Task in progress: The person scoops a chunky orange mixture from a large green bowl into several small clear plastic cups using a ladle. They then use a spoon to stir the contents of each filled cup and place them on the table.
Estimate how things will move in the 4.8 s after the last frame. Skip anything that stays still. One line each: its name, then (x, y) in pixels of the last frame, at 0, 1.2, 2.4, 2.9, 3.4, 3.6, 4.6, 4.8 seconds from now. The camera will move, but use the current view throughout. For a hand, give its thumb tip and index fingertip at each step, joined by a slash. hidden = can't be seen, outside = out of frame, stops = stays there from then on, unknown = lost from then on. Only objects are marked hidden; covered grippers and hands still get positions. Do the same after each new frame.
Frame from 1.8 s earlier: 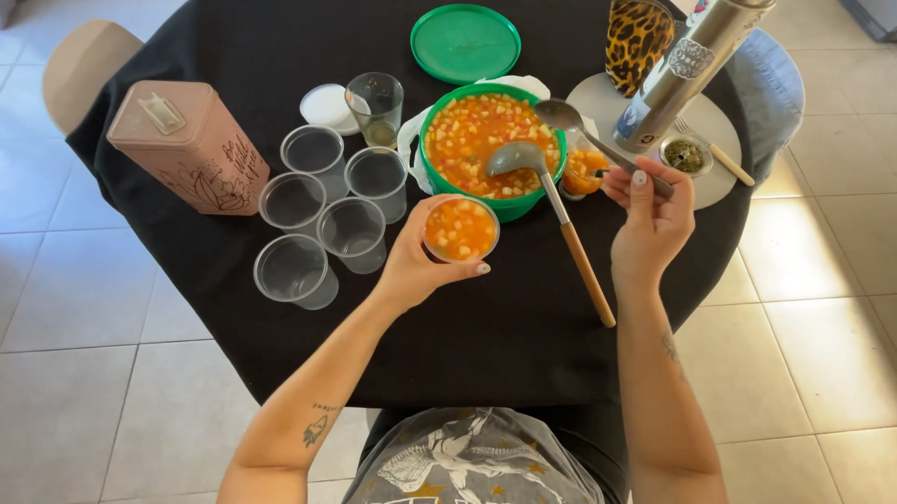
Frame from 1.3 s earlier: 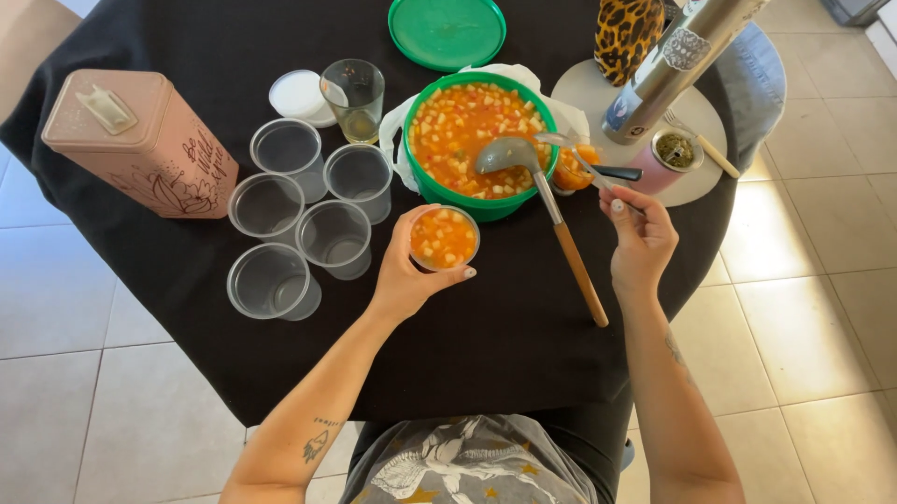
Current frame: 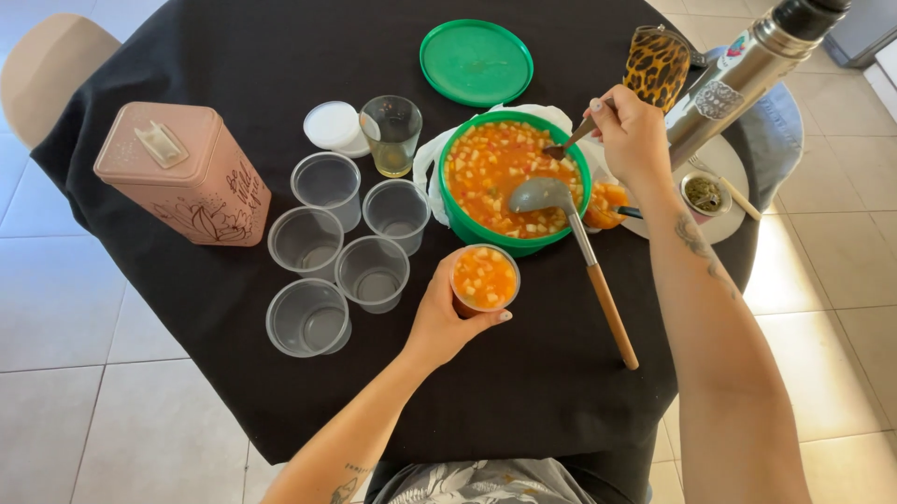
clear plastic cup: (484, 281) (484, 289) (482, 277) (414, 216) (395, 191) stops
clear plastic cup: (397, 214) (397, 214) (408, 201) (400, 370) (460, 344) (471, 324) (487, 279) (478, 273)
ladle with wooden handle: (591, 263) (591, 263) (591, 263) (591, 263) (591, 263) (591, 263) (542, 188) (523, 191)
left hand: (507, 315)/(473, 253) (445, 387)/(418, 344) (417, 214)/(405, 111) (406, 430)/(412, 282) (467, 377)/(458, 289) (493, 359)/(449, 269) (509, 316)/(476, 245) (500, 311)/(465, 241)
right hand: (599, 101)/(594, 123) (590, 283)/(576, 289) (486, 309)/(474, 242) (417, 243)/(404, 183) (520, 209)/(514, 200) (598, 286)/(573, 279) (545, 191)/(537, 170) (525, 190)/(514, 172)

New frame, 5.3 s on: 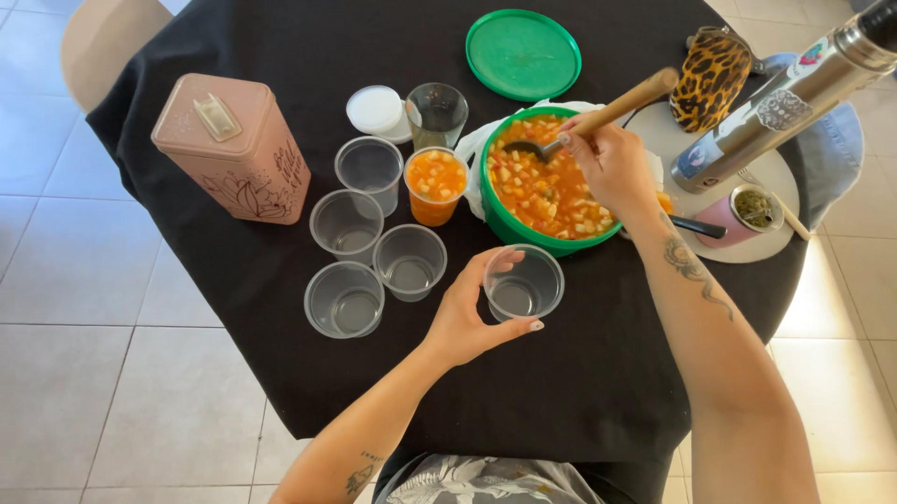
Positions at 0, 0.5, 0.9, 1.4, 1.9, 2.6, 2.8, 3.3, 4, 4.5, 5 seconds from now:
clear plastic cup: (521, 284) (524, 286) (530, 290) (533, 290) (558, 278) (551, 125) (556, 131) (581, 141) (575, 140) stops
ladle with wooden handle: (577, 132) (638, 109) (686, 111) (685, 120) (760, 96) (793, 62) (808, 43) outside (785, 7) (699, 7) (611, 58)
left hand: (541, 324)/(513, 250) (536, 325)/(513, 247) (542, 332)/(519, 250) (544, 330)/(523, 250) (578, 318)/(545, 230) (576, 155)/(533, 98) (578, 159)/(537, 101) (601, 175)/(561, 110) (597, 170)/(553, 113) (595, 167)/(550, 106) (594, 167)/(545, 113)
right hand: (562, 135)/(565, 130) (634, 90)/(632, 106) (660, 95)/(662, 120) (648, 113)/(651, 122) (719, 61)/(708, 87) (740, 56)/(730, 79) (784, 26)/(772, 50) outside/(774, 12) (701, 10)/(727, 37) (619, 34)/(663, 36) (558, 90)/(606, 79)

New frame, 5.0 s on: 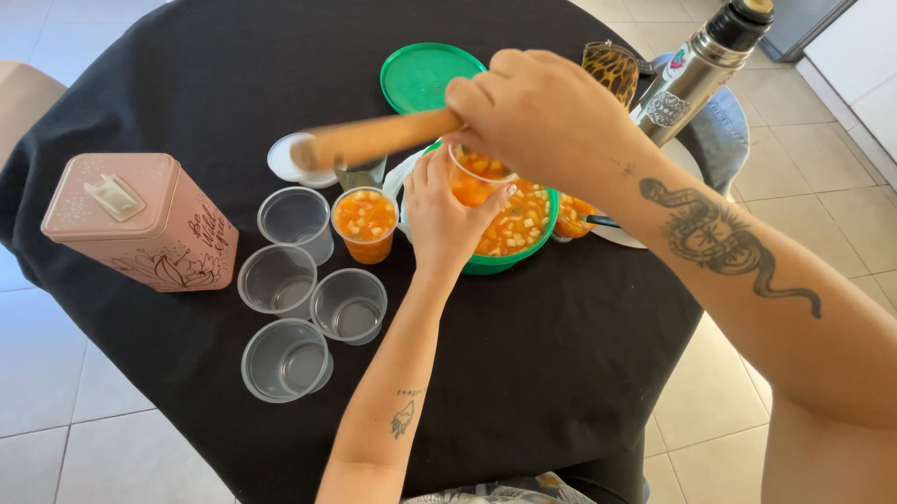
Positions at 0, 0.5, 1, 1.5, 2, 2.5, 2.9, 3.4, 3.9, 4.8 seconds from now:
clear plastic cup: (481, 171) (468, 165) (455, 156) (455, 156) (452, 154) (456, 156) (483, 166) (481, 171) (479, 172) (442, 151)
ladle with wooden handle: (448, 122) (547, 158) (594, 199) (572, 213) (604, 131) (641, 94) (632, 38) (559, 107) (545, 214) (521, 217)
left hand: (504, 191)/(449, 148) (497, 181)/(450, 136) (489, 174)/(430, 131) (490, 175)/(430, 129) (487, 171)/(426, 127) (484, 175)/(435, 130) (507, 188)/(459, 139) (507, 189)/(458, 142) (509, 188)/(455, 138) (477, 170)/(417, 123)
right hand: (448, 131)/(488, 116) (506, 143)/(550, 146) (576, 202)/(578, 195) (556, 221)/(555, 207) (593, 121)/(589, 142) (640, 73)/(633, 92) outside/(626, 31) (535, 110)/(546, 95) (520, 211)/(527, 186) (507, 212)/(510, 195)

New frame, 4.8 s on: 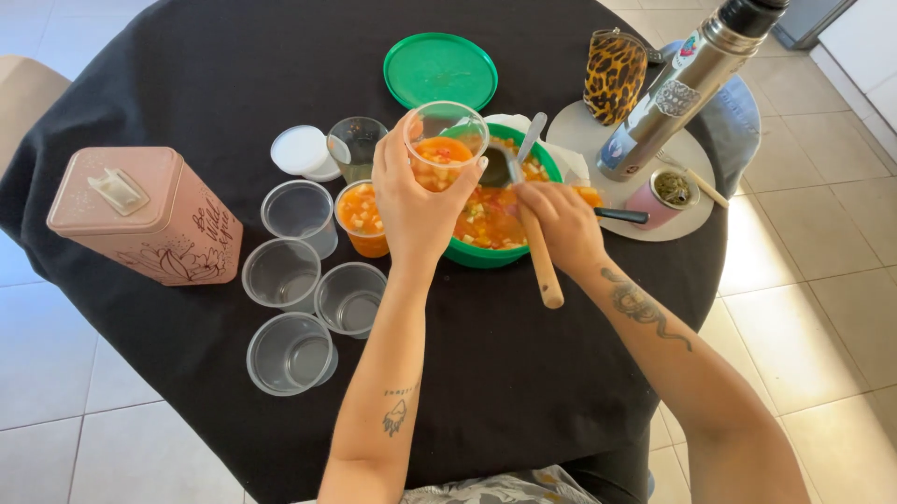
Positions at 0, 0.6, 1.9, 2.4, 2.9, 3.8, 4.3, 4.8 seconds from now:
clear plastic cup: (444, 144) (432, 144) (424, 140) (425, 140) (425, 138) (429, 140) (419, 139) (421, 138)
ladle with wooden handle: (526, 210) (519, 197) (549, 161) (504, 185) (549, 136) (561, 184) (485, 183) (533, 133)
left hand: (481, 163)/(419, 115) (471, 158)/(404, 112) (465, 157)/(397, 110) (466, 158)/(396, 111) (464, 155)/(396, 109) (470, 157)/(402, 110) (458, 155)/(388, 108) (459, 154)/(391, 106)
right hand: (511, 205)/(514, 188) (515, 193)/(505, 177) (540, 164)/(539, 164) (500, 187)/(492, 174) (541, 133)/(541, 142) (556, 192)/(551, 189) (482, 180)/(470, 169) (520, 131)/(519, 142)

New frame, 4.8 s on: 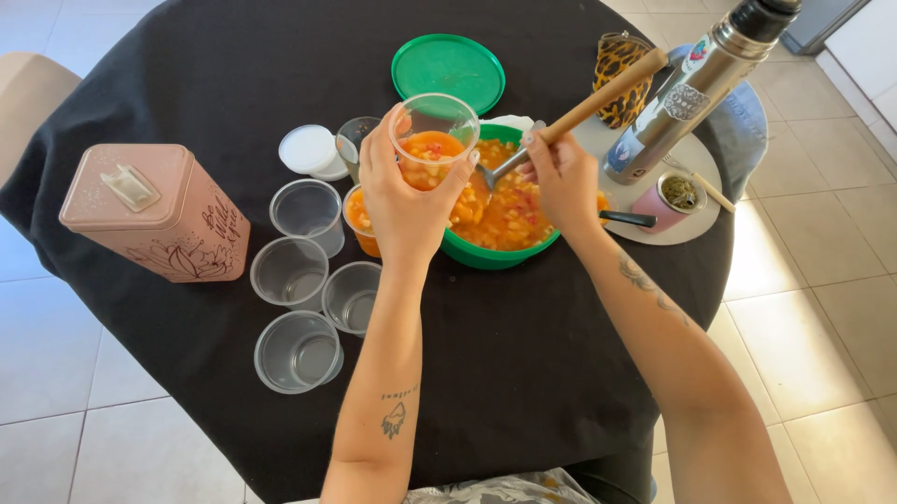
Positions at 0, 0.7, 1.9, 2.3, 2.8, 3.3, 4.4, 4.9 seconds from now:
clear plastic cup: (433, 140) (438, 141) (441, 143) (445, 143) (474, 152) (500, 161) (460, 147) (434, 143)
ladle with wooden handle: (544, 137) (592, 160) (568, 263) (593, 153) (673, 46) (629, 64) (655, 145) (496, 238)
left hand: (471, 157)/(404, 108) (476, 158)/(410, 112) (481, 161)/(416, 115) (484, 162)/(419, 115) (502, 173)/(451, 121) (522, 187)/(475, 132) (495, 170)/(431, 111) (471, 158)/(398, 112)
right hand: (530, 135)/(529, 146) (583, 155)/(582, 165) (555, 270)/(561, 262) (579, 143)/(582, 171) (686, 10)/(672, 33) (627, 51)/(620, 63) (651, 136)/(648, 145) (486, 241)/(486, 225)

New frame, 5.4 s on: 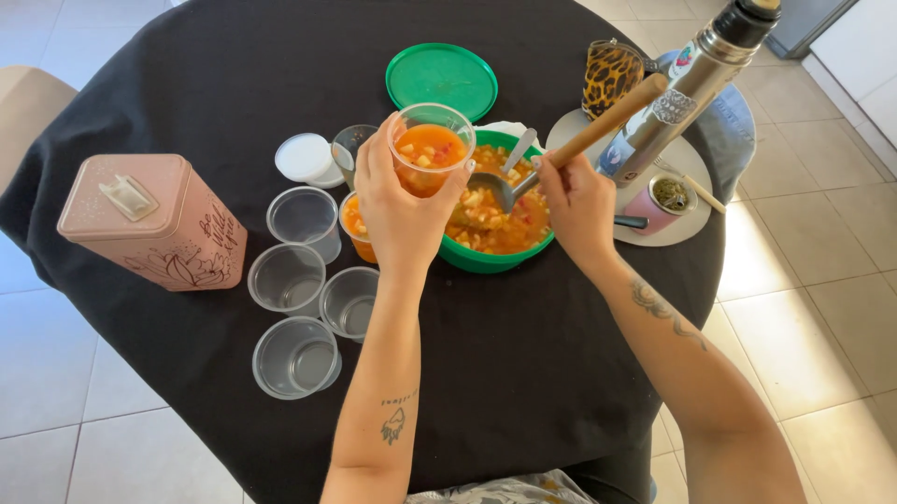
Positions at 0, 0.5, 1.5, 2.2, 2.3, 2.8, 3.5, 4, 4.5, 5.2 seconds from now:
clear plastic cup: (429, 147) (433, 150) (433, 149) (461, 159) (465, 161) (498, 176) (492, 173) stops
ladle with wooden handle: (551, 165) (526, 211) (576, 150) (614, 135) (626, 123) (659, 58) (588, 131) (626, 90) (600, 128) (609, 120)
left hand: (467, 166)/(395, 116) (470, 169)/(403, 119) (469, 167)/(401, 119) (490, 182)/(435, 131) (493, 186)/(441, 134) (521, 198)/(477, 149) (519, 199)/(467, 146) (516, 193)/(471, 139) (519, 197)/(467, 142) (514, 192)/(469, 140)
right hand: (539, 163)/(543, 168) (516, 210)/(516, 194) (567, 143)/(566, 153) (604, 121)/(605, 145) (611, 112)/(611, 136) (659, 35)/(659, 53) (570, 130)/(588, 142) (630, 80)/(626, 78) (582, 126)/(597, 139) (598, 124)/(606, 107)

